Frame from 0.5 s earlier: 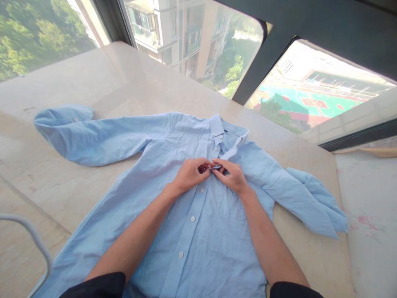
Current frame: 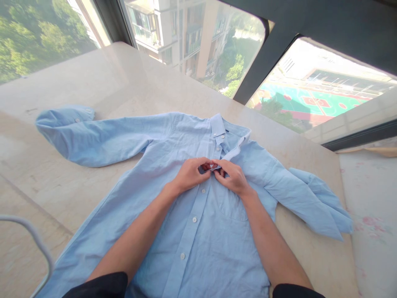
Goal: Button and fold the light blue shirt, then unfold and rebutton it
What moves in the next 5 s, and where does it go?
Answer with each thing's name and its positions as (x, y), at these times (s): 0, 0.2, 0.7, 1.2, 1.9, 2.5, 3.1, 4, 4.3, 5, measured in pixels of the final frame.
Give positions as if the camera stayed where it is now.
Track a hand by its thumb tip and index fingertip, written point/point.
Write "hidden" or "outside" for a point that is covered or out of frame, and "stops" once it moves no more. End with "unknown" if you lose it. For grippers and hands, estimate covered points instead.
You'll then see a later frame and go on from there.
left hand: (208, 172)/(214, 168) (207, 173)/(214, 167) (208, 172)/(215, 169) (206, 171)/(213, 168) (208, 169)/(212, 165) (210, 167)/(211, 163) (209, 166)/(212, 162) (209, 165)/(208, 156) (209, 165)/(206, 151) (211, 164)/(209, 156)
right hand: (217, 170)/(210, 161) (217, 170)/(210, 161) (219, 168)/(209, 160) (220, 168)/(210, 160) (222, 166)/(219, 161) (211, 168)/(211, 175) (211, 167)/(212, 173) (212, 169)/(226, 180) (213, 168)/(228, 180) (227, 164)/(227, 157)

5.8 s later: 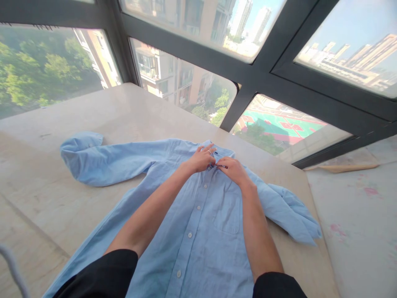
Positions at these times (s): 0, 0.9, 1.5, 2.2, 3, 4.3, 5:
light blue button-up shirt: (195, 219) (195, 215) (196, 213) (197, 211) stops

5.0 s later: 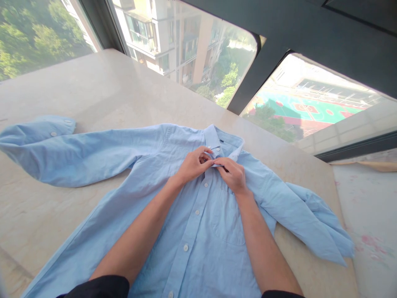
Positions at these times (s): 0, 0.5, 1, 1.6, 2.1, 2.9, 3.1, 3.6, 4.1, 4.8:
left hand: (215, 163)/(213, 155) (213, 162)/(209, 160) (211, 163)/(210, 163) (213, 167)/(219, 160) (209, 166)/(219, 156) (210, 166)/(218, 157) (210, 166)/(218, 158) (209, 167)/(216, 158) (210, 166)/(213, 158) (209, 165)/(213, 162)
right hand: (219, 164)/(212, 164) (217, 165)/(213, 168) (218, 164)/(211, 167) (221, 163)/(213, 164) (215, 165)/(212, 160) (218, 164)/(211, 159) (219, 164)/(211, 159) (217, 164)/(210, 158) (216, 164)/(209, 156) (217, 163)/(213, 155)

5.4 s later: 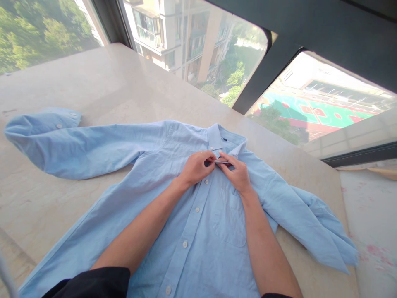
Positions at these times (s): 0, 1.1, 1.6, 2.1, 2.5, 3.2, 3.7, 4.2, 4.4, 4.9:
right hand: (219, 163)/(217, 152) (221, 163)/(216, 154) (221, 163)/(216, 154) (222, 163)/(215, 154) (221, 162)/(215, 154) (220, 162)/(215, 154) (219, 161)/(217, 152) (219, 161)/(212, 159) stops

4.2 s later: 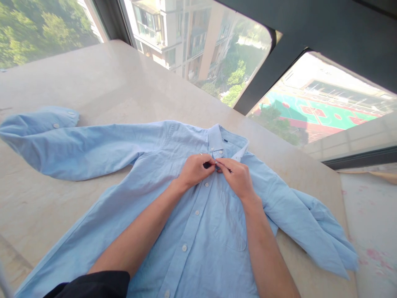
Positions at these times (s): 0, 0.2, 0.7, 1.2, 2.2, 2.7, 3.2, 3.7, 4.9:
right hand: (220, 163)/(213, 160) (220, 163)/(212, 160) (221, 162)/(213, 160) (220, 166)/(213, 158) (224, 166)/(216, 162) (225, 166)/(216, 158) (223, 166)/(215, 158) (225, 165)/(218, 158) (216, 164)/(217, 169)

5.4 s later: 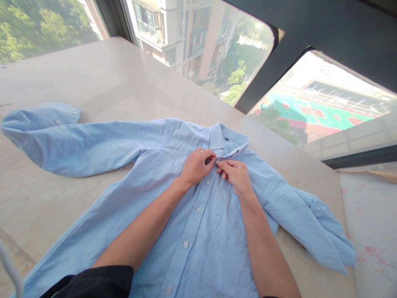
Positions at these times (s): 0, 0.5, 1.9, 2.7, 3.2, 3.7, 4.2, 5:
left hand: (213, 160)/(215, 161) (213, 159)/(212, 155) (215, 158)/(216, 150) (213, 145)/(219, 134) (222, 143)/(223, 148) (224, 146)/(226, 146) (218, 147)/(223, 142) (218, 144)/(220, 150)
right hand: (217, 162)/(216, 166) (218, 159)/(222, 165) (228, 150)/(223, 148) (231, 156)/(227, 156) (236, 157)/(233, 154) (233, 153)/(225, 151) (233, 157)/(229, 154) (231, 151)/(224, 152)

